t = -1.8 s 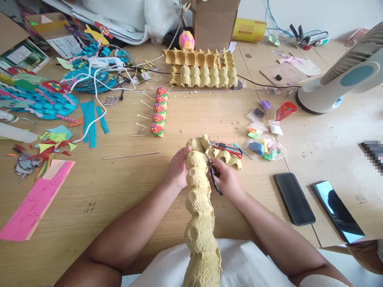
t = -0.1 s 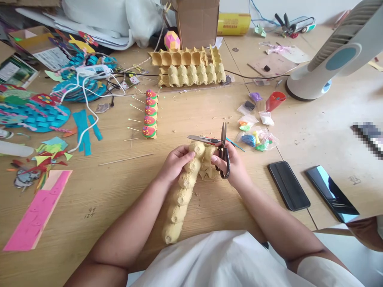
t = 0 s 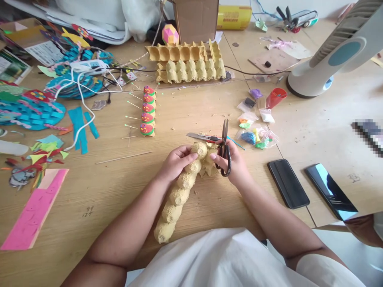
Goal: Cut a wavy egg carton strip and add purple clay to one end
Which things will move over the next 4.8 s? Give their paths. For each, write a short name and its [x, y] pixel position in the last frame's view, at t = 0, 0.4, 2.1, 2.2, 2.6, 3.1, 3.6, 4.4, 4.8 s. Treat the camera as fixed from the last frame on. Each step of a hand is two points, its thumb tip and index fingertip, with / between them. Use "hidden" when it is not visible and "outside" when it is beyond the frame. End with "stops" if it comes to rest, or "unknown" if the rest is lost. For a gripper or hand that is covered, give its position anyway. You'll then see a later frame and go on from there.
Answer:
long yellow egg carton strip: [183, 186] [182, 189] [190, 172] [188, 155] [168, 144] [176, 126] [211, 112] [169, 89] [176, 91]
black scissors: [224, 148] [220, 150] [242, 142] [247, 142] [230, 149] [221, 155] [231, 145] [210, 174] [211, 171]
small egg carton end piece: hidden hidden [222, 147] [228, 142] [212, 147] [207, 151] [202, 155] [180, 140] [185, 143]
left hand: [199, 154]/[197, 151] [197, 154]/[197, 154] [191, 145]/[195, 143] [194, 150]/[196, 146] [184, 150]/[188, 150] [185, 151]/[192, 149] [201, 158]/[199, 158] [183, 144]/[183, 144] [189, 149]/[187, 147]
right hand: [208, 155]/[216, 146] [205, 158]/[214, 149] [227, 141]/[236, 137] [235, 137]/[243, 137] [216, 149]/[223, 146] [208, 175]/[213, 154] [219, 150]/[223, 141] [197, 175]/[204, 173] [197, 171]/[205, 173]

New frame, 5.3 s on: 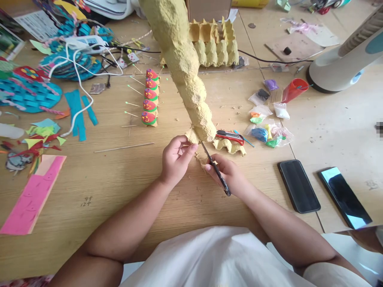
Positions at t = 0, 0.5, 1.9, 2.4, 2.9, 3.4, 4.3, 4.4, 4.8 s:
long yellow egg carton strip: [188, 80] [191, 81] [177, 75] [176, 75] [175, 77] [175, 78] [175, 76] [176, 78] [179, 92]
left hand: [196, 145]/[193, 143] [197, 145]/[193, 143] [192, 140]/[190, 139] [190, 141]/[189, 140] [192, 143]/[190, 143] [193, 144]/[191, 144] [192, 143]/[190, 142] [193, 144]/[191, 143] [190, 140]/[188, 143]

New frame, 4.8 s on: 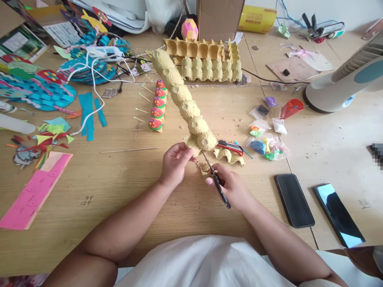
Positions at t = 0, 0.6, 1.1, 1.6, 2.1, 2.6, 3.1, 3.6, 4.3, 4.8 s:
long yellow egg carton strip: [187, 105] [184, 100] [186, 104] [185, 103] [187, 107] [191, 113] [193, 113] [193, 113] [201, 125] [205, 128]

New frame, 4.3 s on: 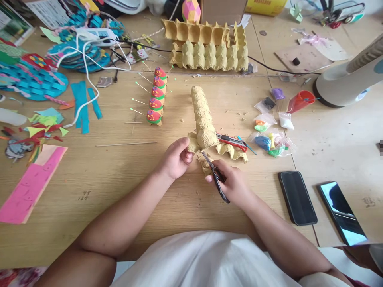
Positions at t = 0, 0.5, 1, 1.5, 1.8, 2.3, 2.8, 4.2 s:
long yellow egg carton strip: [203, 118] [207, 121] [203, 118] [200, 117] [203, 118] [209, 107] [222, 106] [236, 103]
black scissors: [215, 175] [215, 177] [215, 173] [215, 171] [217, 177] [241, 156] [240, 155] [254, 152]
small egg carton end piece: [193, 143] [194, 146] [193, 144] [193, 142] [193, 145] [198, 146] [207, 152] [213, 162]
left hand: [192, 137]/[187, 144] [191, 140]/[194, 144] [191, 139]/[189, 146] [191, 137]/[189, 143] [190, 139]/[188, 147] [202, 150]/[196, 151] [210, 158]/[205, 157] [208, 164]/[211, 160]
right hand: [205, 176]/[209, 169] [203, 179]/[208, 170] [203, 174]/[209, 172] [202, 172]/[210, 171] [205, 180]/[210, 174] [225, 160]/[232, 151] [222, 159]/[228, 150] [246, 152]/[247, 143]

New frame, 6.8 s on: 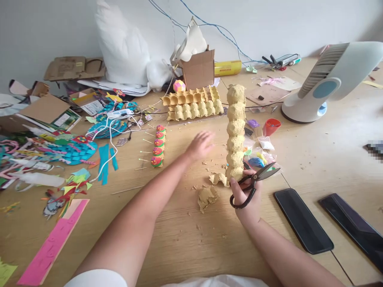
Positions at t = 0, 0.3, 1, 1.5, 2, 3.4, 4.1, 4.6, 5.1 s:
long yellow egg carton strip: [236, 136] [237, 136] [244, 128] [235, 130] [241, 130] [294, 127] [303, 136] [289, 138] [277, 140]
black scissors: [252, 182] [253, 179] [258, 178] [250, 178] [256, 177] [316, 191] [327, 205] [317, 200] [305, 198]
red utility knife: [204, 168] [204, 168] [204, 168] [204, 168] [204, 168] [204, 168] [245, 168] [241, 169] [231, 175]
wavy egg carton scrap: [219, 179] [219, 179] [228, 182] [221, 188] [221, 188] [231, 176] [239, 177] [256, 189] [254, 189]
crumpled egg carton scrap: [209, 199] [209, 199] [209, 199] [209, 199] [209, 199] [220, 181] [229, 185] [246, 194] [234, 190]
small egg carton end piece: [205, 195] [205, 195] [205, 195] [205, 195] [205, 195] [214, 180] [225, 185] [229, 186] [233, 188]
left hand: [213, 145]/[215, 135] [207, 154]/[207, 143] [226, 175]/[222, 161] [158, 206]/[149, 188] [210, 181]/[211, 167] [236, 222]/[256, 215] [235, 202]/[236, 165] [261, 209]/[256, 173] [219, 217]/[208, 190]
right hand: [231, 179]/[242, 173] [233, 176]/[244, 171] [237, 174]/[250, 169] [229, 176]/[243, 170] [235, 174]/[248, 168] [287, 181]/[299, 177] [294, 192]/[308, 187] [284, 190]/[299, 186] [276, 190]/[287, 185]

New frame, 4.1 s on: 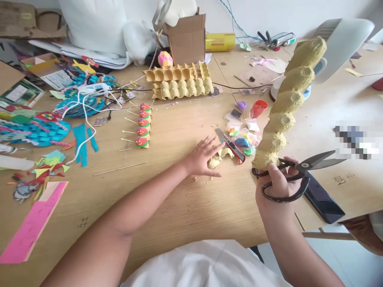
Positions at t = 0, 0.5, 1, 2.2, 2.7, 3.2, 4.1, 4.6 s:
long yellow egg carton strip: [286, 110] [273, 113] [262, 117] [238, 124] [204, 128] [186, 145] [172, 135] [161, 137]
black scissors: [296, 171] [289, 169] [280, 168] [261, 165] [233, 161] [206, 175] [206, 169] [198, 179]
red utility knife: [231, 145] [227, 145] [215, 145] stops
wavy egg carton scrap: [225, 153] [239, 163] [236, 160] stops
crumpled egg carton scrap: [215, 160] [229, 167] [217, 161] stops
small egg carton end piece: [212, 163] [216, 164] [220, 166] hidden hidden hidden hidden hidden
left hand: [221, 177]/[223, 144] [243, 182]/[241, 151] [206, 192]/[196, 168] [213, 158]/[198, 143] [193, 152]/[196, 147] [183, 163]/[184, 154] [174, 162]/[179, 151] [164, 156]/[176, 155]
right hand: [271, 163]/[284, 159] [263, 162]/[276, 159] [257, 163]/[267, 159] [238, 163]/[249, 158] [215, 165]/[222, 156] [192, 182]/[199, 172] [198, 174]/[203, 163] [196, 184]/[196, 173]

